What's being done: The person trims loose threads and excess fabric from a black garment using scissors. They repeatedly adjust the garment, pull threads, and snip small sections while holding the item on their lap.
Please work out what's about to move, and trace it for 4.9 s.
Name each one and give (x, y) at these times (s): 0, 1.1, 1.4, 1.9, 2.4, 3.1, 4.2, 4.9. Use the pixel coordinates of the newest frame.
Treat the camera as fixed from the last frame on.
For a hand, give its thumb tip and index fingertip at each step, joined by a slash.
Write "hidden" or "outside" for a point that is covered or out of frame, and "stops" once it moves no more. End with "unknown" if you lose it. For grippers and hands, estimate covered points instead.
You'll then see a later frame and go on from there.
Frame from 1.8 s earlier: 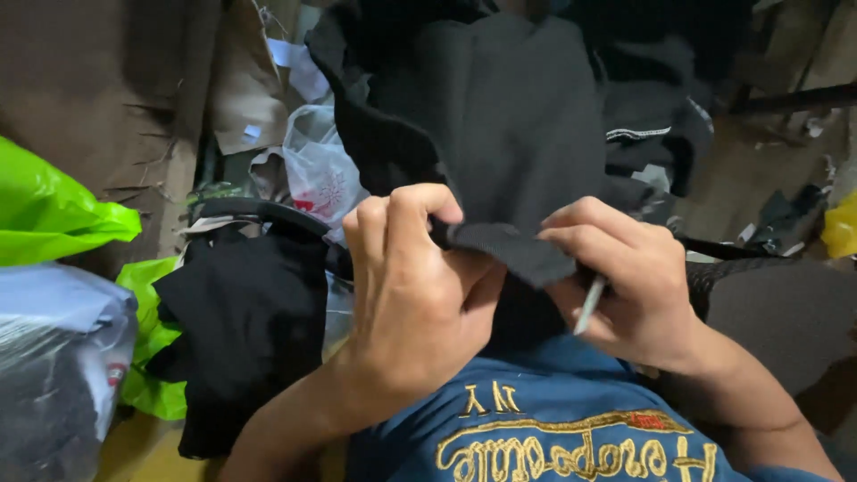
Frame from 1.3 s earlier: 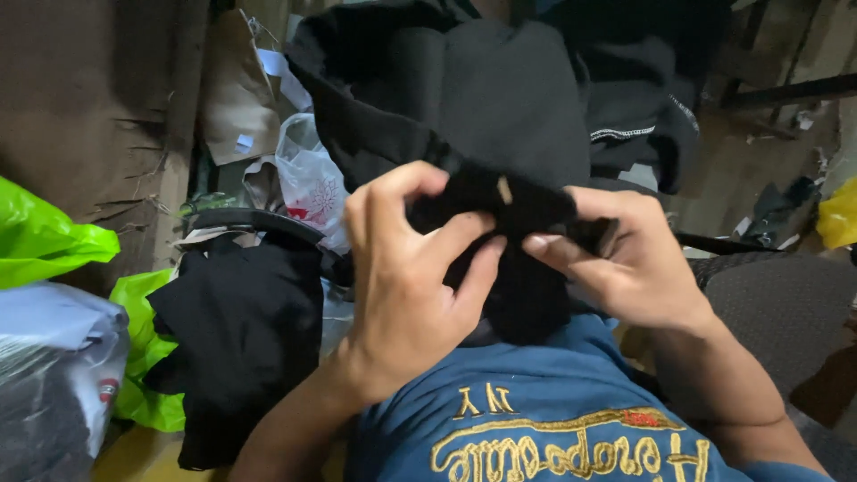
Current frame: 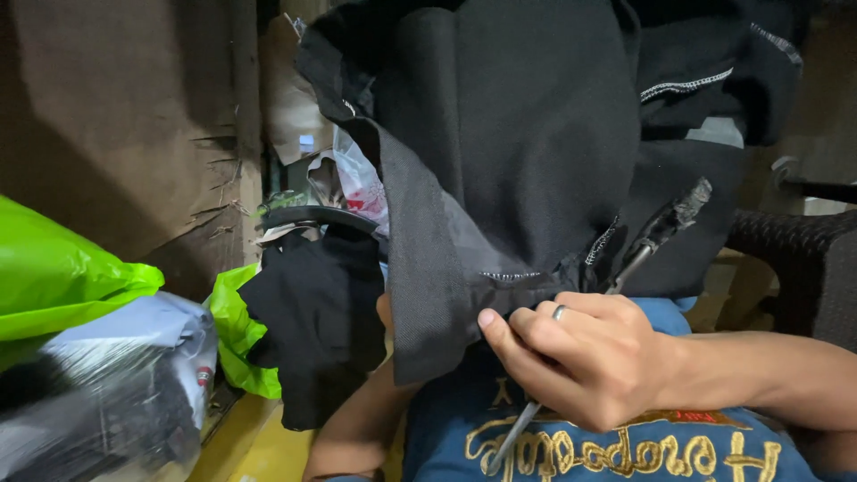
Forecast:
black trousers: (516, 167) (529, 134) (547, 132) (518, 155) (507, 156) (506, 158) (492, 141) (497, 146)
large metal scissors: (609, 292) (619, 191) (572, 201) (597, 211) (715, 263) (710, 281) (614, 255) (630, 225)
left hand: (444, 275)/(443, 277) (513, 263)/(509, 263) (539, 290)/(520, 307) (511, 289)/(524, 301) (515, 286)/(535, 286) (524, 286)/(537, 295) (508, 250)/(495, 258) (514, 247)/(506, 247)
right hand: (495, 326)/(492, 321) (531, 206)/(533, 215) (508, 238)/(534, 248) (596, 230)/(592, 205) (587, 290)/(629, 251) (609, 288)/(636, 264) (537, 246)/(573, 257) (544, 232)/(581, 245)

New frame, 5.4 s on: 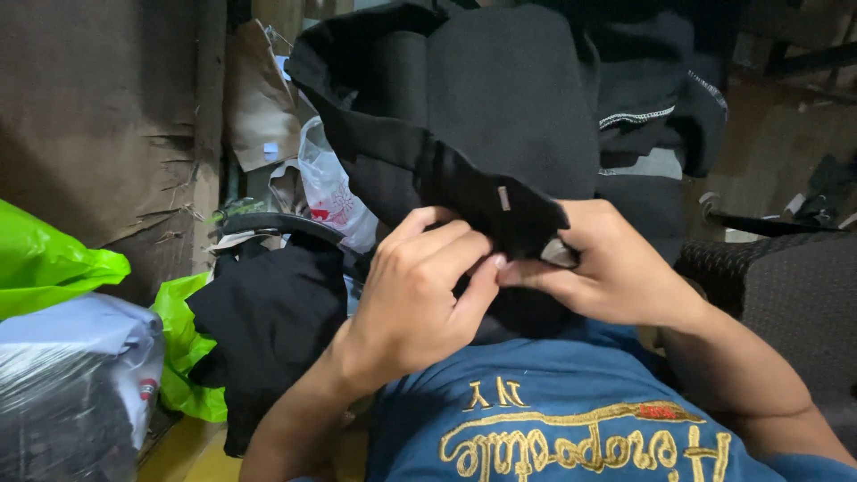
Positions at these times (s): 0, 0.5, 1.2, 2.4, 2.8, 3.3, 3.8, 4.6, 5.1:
black trousers: (475, 154) (490, 142) (471, 140) (522, 123) (485, 164) (498, 162) (517, 162) (496, 160) (522, 147)
large metal scissors: (562, 252) (628, 217) (640, 250) (649, 215) (632, 202) (616, 240) (622, 198) (611, 216) (618, 235)
left hand: (494, 253)/(481, 269) (534, 239)/(518, 260) (550, 241)/(527, 261) (549, 184)/(528, 161) (553, 95)/(530, 131) (534, 64)/(497, 116) (535, 103)/(511, 93) (508, 224)/(504, 237) (443, 136)/(439, 157)
right hand: (503, 276)/(533, 267) (560, 223)/(582, 238) (588, 235)/(604, 259) (572, 208)/(584, 219) (556, 204)/(608, 221) (553, 241)/(569, 250) (555, 207)/(620, 236) (557, 213)/(616, 238) (572, 245)/(599, 259)

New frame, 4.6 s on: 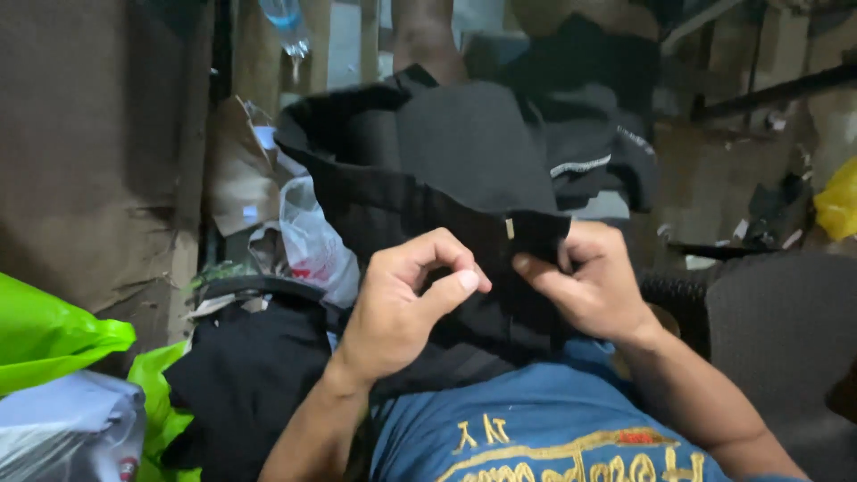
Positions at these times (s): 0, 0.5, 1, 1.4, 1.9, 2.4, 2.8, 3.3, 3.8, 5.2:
black trousers: (462, 214) (482, 203) (493, 202) (509, 194) (479, 205) (479, 204) (479, 198) (478, 203) (475, 198) (471, 198)
large metal scissors: (566, 257) (573, 273) (534, 290) (536, 286) (555, 297) (567, 256) (619, 213) (642, 235) (547, 223) (684, 302)
left hand: (475, 271)/(473, 282) (413, 200)/(411, 217) (480, 291)/(446, 308) (496, 277)/(488, 292) (486, 276)/(469, 294) (520, 256)/(489, 285) (535, 252)/(525, 279) (550, 291)/(532, 302) (526, 307)/(515, 314) (524, 298)/(507, 308)
right hand: (520, 257)/(574, 276) (534, 285)/(561, 296) (499, 288)/(498, 303) (499, 309)/(507, 291) (512, 315)/(557, 303) (522, 260)/(543, 277) (560, 238)/(591, 261) (566, 249)/(585, 264) (513, 262)/(521, 279) (590, 317)/(612, 279)

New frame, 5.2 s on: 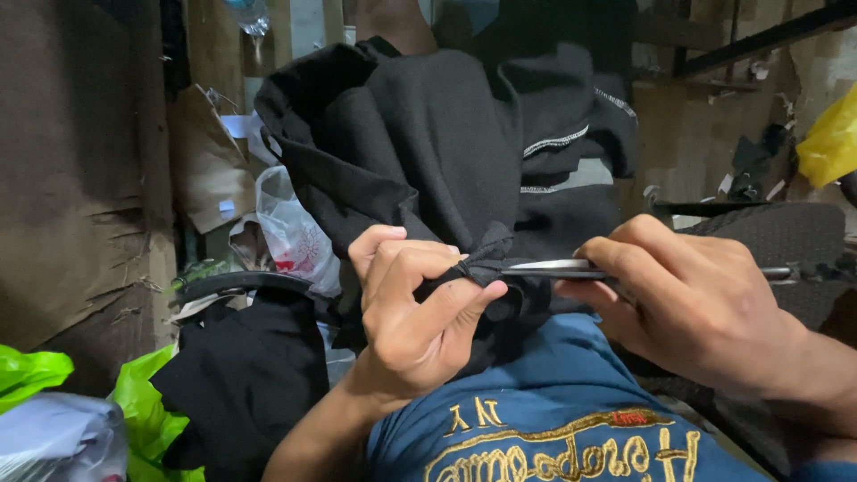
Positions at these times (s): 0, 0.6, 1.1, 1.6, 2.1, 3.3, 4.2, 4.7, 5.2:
black trousers: (435, 181) (431, 177) (441, 178) (432, 186) (426, 192) (462, 196) (461, 188) (477, 187) (441, 190)
large metal scissors: (663, 270) (682, 286) (579, 241) (588, 208) (566, 248) (557, 337) (592, 297) (546, 267) (554, 244)
left hand: (498, 282)/(483, 293) (506, 283)/(492, 293) (486, 274)/(469, 282) (490, 261)/(476, 279) (480, 270)/(452, 297) (455, 341)/(452, 340) (456, 324)/(419, 324) (506, 346)/(482, 341) (472, 276)/(459, 282)
right hand: (569, 293)/(590, 252) (593, 290)/(596, 253) (508, 281)/(507, 222) (516, 217)/(516, 215) (495, 262)/(535, 272) (497, 359)/(505, 356) (531, 294)/(534, 309) (498, 292)/(540, 296) (560, 234)/(543, 242)

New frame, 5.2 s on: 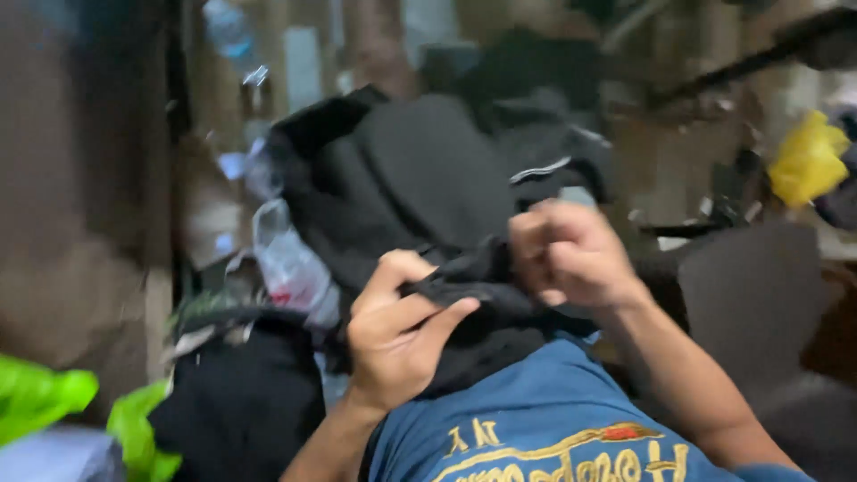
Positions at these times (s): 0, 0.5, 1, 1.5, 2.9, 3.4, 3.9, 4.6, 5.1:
black trousers: (435, 214) (411, 215) (406, 208) (405, 204) (419, 196) (423, 204) (430, 201) (427, 209) (424, 223)
large metal scissors: (542, 261) (633, 278) (631, 278) (637, 287) (564, 282) (568, 281) (587, 253) (566, 264) (567, 271)
left hand: (467, 294)/(455, 300) (472, 307)/(462, 298) (476, 311)/(462, 312) (483, 305)/(460, 321) (477, 299)/(462, 302) (483, 313)/(468, 323) (488, 318)/(480, 326) (491, 300)/(478, 286) (474, 287)/(464, 303)
right hand: (548, 251)/(533, 260) (536, 311)/(565, 269) (534, 307)/(566, 275) (556, 310)/(555, 276) (493, 306)/(543, 296) (510, 296)/(510, 291) (520, 267)/(518, 269) (501, 272)/(528, 286) (503, 284)/(537, 294)

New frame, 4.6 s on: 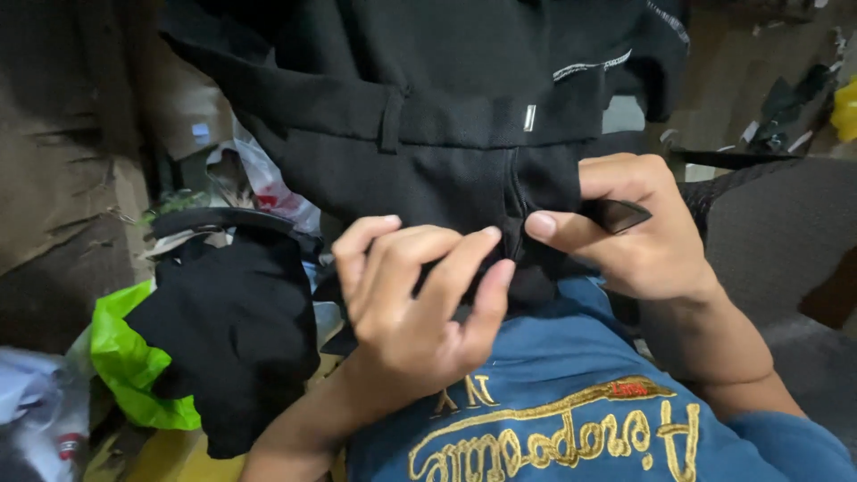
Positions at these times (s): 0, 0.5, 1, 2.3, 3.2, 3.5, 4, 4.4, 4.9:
black trousers: (435, 120) (430, 140) (431, 129) (425, 123) (442, 150) (416, 169) (447, 158) (450, 164) (432, 178)
large metal scissors: (613, 216) (612, 224) (611, 202) (635, 215) (509, 284) (490, 271) (523, 256) (518, 251) (493, 267)
left hand: (508, 257)/(495, 238) (488, 236)/(473, 257) (476, 248)/(468, 269) (514, 247)/(487, 253) (371, 249)/(390, 230) (335, 287)/(314, 304) (412, 275)/(418, 308) (406, 277)/(386, 257) (408, 294)/(398, 306)
right hand: (524, 216)/(556, 237) (524, 230)/(565, 247) (520, 204)/(562, 219) (552, 244)/(583, 241) (438, 333)/(403, 266) (426, 335)/(379, 282) (493, 306)/(454, 252) (458, 260)/(461, 249) (441, 306)/(437, 290)

